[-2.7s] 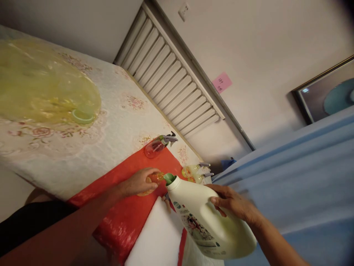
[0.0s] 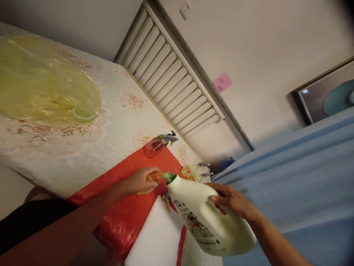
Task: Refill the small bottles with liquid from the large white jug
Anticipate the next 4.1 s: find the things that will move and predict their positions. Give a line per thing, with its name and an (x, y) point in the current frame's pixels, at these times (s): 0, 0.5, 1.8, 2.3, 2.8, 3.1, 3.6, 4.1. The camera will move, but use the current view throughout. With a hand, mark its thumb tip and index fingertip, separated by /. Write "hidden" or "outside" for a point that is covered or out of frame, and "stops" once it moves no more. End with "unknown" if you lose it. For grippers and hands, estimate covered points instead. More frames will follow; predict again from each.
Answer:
large white jug with green spout: (209, 216) (209, 216) (197, 213) (191, 180) (174, 164) (163, 162) (160, 163) (160, 163)
small clear yellow bottle: (150, 182) (150, 182) (149, 181) (149, 179) (146, 185) (144, 189) (150, 202) (153, 202)
right hand: (209, 197)/(200, 190) (209, 197)/(200, 190) (204, 205)/(200, 194) (206, 186)/(205, 180) (185, 174)/(185, 168) (174, 174)/(175, 168) (179, 186)/(181, 178) (174, 200)/(172, 200)

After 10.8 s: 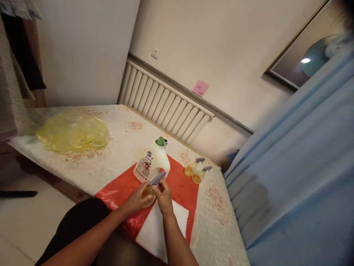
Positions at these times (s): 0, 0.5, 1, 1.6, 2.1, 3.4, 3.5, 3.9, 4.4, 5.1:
left hand: (152, 195)/(154, 182) (152, 195)/(154, 181) (150, 195)/(154, 186) (150, 196)/(154, 186) (150, 196)/(154, 185) (151, 196)/(153, 184) (151, 196)/(153, 183) (155, 190)/(156, 180) (155, 187)/(159, 185) (154, 189)/(157, 176)
right hand: (154, 187)/(153, 183) (153, 187)/(154, 183) (153, 187)/(153, 183) (155, 187)/(154, 183) (160, 186)/(160, 180) (154, 182)/(152, 182) (154, 183)/(153, 181) (154, 184)/(153, 181) (158, 175)/(155, 173) (156, 185)/(153, 184)

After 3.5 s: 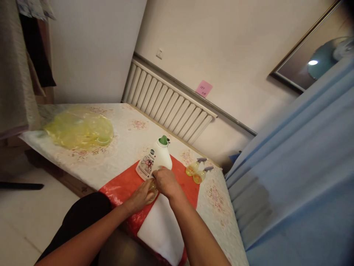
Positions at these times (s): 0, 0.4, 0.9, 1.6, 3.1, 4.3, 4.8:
left hand: (153, 192)/(156, 181) (158, 187)/(158, 178) (158, 184)/(161, 182) (156, 186)/(159, 173) unknown
right hand: (156, 180)/(155, 178) (156, 181)/(155, 178) (161, 172)/(157, 170) (159, 182)/(156, 181) (154, 183)/(158, 181) (156, 183)/(159, 186) (156, 184)/(159, 189)

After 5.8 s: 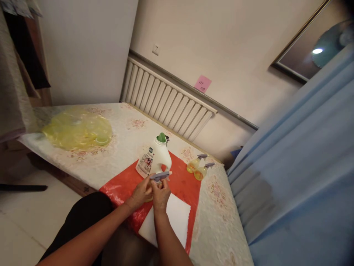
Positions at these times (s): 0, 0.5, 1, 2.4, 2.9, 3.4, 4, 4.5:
small clear yellow bottle: (149, 191) (150, 191) (150, 190) (184, 159) stops
gray trigger spray head: (160, 176) (159, 175) (159, 175) (189, 147) (190, 147) stops
left hand: (153, 186)/(157, 175) (155, 190)/(158, 178) (155, 193)/(155, 180) (190, 160)/(185, 155) (190, 158)/(186, 154) (188, 173)/(187, 169) (139, 183)/(139, 179) (137, 183)/(138, 180)
right hand: (153, 181)/(156, 182) (165, 192)/(166, 187) (184, 208)/(182, 201) unknown

